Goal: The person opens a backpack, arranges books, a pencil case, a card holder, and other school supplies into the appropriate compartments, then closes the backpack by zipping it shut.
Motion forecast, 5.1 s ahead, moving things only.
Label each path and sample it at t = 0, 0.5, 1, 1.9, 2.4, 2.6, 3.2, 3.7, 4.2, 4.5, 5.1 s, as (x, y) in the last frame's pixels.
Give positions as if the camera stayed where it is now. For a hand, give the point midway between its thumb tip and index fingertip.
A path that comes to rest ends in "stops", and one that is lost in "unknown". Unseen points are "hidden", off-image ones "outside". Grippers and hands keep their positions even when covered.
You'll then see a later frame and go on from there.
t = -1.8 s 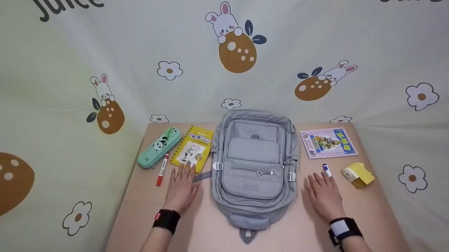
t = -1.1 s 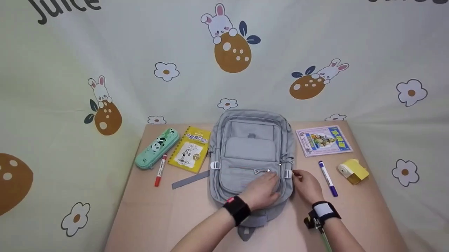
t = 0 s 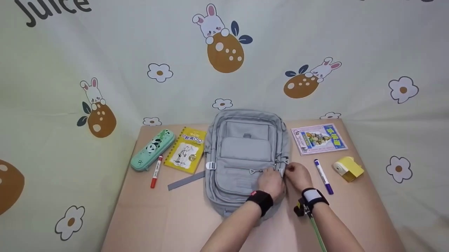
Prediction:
left hand: (277, 181) (273, 181) (272, 180) (273, 181) (268, 202) (263, 207) (262, 203) (262, 203) (258, 209) (253, 213) (254, 208)
right hand: (284, 172) (285, 168) (286, 169) (288, 180) (290, 179) (290, 179) (292, 186) (289, 198) (289, 200) (288, 200) (285, 206)

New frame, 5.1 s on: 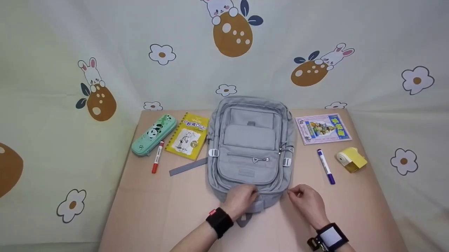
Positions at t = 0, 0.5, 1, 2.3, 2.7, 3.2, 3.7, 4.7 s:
left hand: (256, 196) (255, 198) (226, 195) (222, 192) (217, 190) stops
right hand: (287, 195) (273, 201) (275, 201) (250, 203) (256, 203) (256, 202) stops

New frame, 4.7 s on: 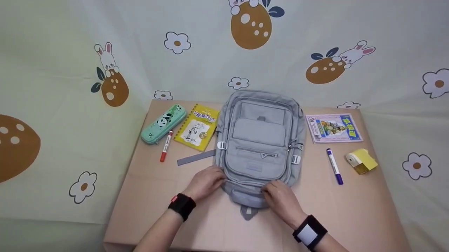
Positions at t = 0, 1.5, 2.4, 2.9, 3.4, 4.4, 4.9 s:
left hand: (223, 182) (225, 183) (225, 183) (234, 188) (233, 189) (209, 179) (210, 179)
right hand: (261, 194) (243, 195) (273, 193) (272, 194) (272, 194) (271, 194) (245, 187)

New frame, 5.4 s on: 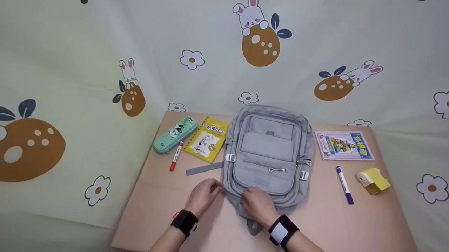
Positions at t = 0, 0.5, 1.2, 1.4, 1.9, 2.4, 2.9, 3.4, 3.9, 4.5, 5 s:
left hand: (218, 190) (217, 184) (219, 165) (220, 161) (223, 154) (223, 155) (235, 181) (232, 195) (234, 185) (237, 164) (238, 150)
right hand: (239, 201) (239, 205) (240, 207) (240, 208) (240, 208) (240, 208) (240, 207) (243, 206) (280, 203) (294, 178) (295, 167)

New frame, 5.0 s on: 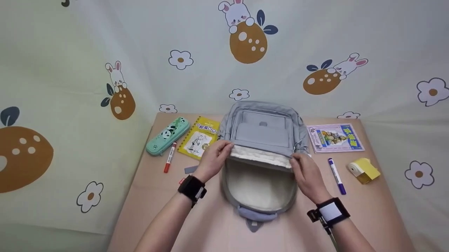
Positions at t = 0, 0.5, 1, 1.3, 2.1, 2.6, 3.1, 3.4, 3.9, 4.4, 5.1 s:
yellow spiral notebook: (200, 138) (200, 138) (200, 138) (200, 137) (198, 149) (198, 168) (198, 169) (197, 170) (194, 171) (194, 187) (257, 188)
left hand: (231, 148) (231, 151) (207, 151) (204, 156) (207, 171) (205, 189) (185, 182) (184, 185) (176, 182) (174, 193) (236, 191)
right hand: (288, 161) (284, 169) (284, 167) (283, 168) (282, 170) (283, 170) (282, 170) (282, 170) (282, 166) (282, 160) (280, 159)

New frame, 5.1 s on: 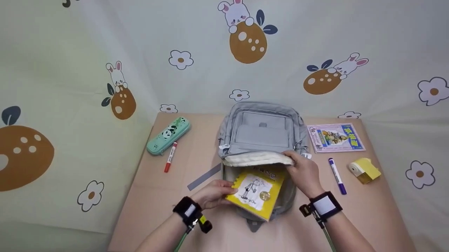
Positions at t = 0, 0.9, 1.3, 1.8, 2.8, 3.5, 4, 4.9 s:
yellow spiral notebook: (257, 188) (263, 177) (258, 173) stops
left hand: (236, 191) (245, 173) (241, 169) (242, 167) (235, 163) (233, 161) (228, 160) (231, 159)
right hand: (280, 159) (281, 159) (280, 159) (281, 160) (281, 162) (280, 162) (275, 164) (306, 157)

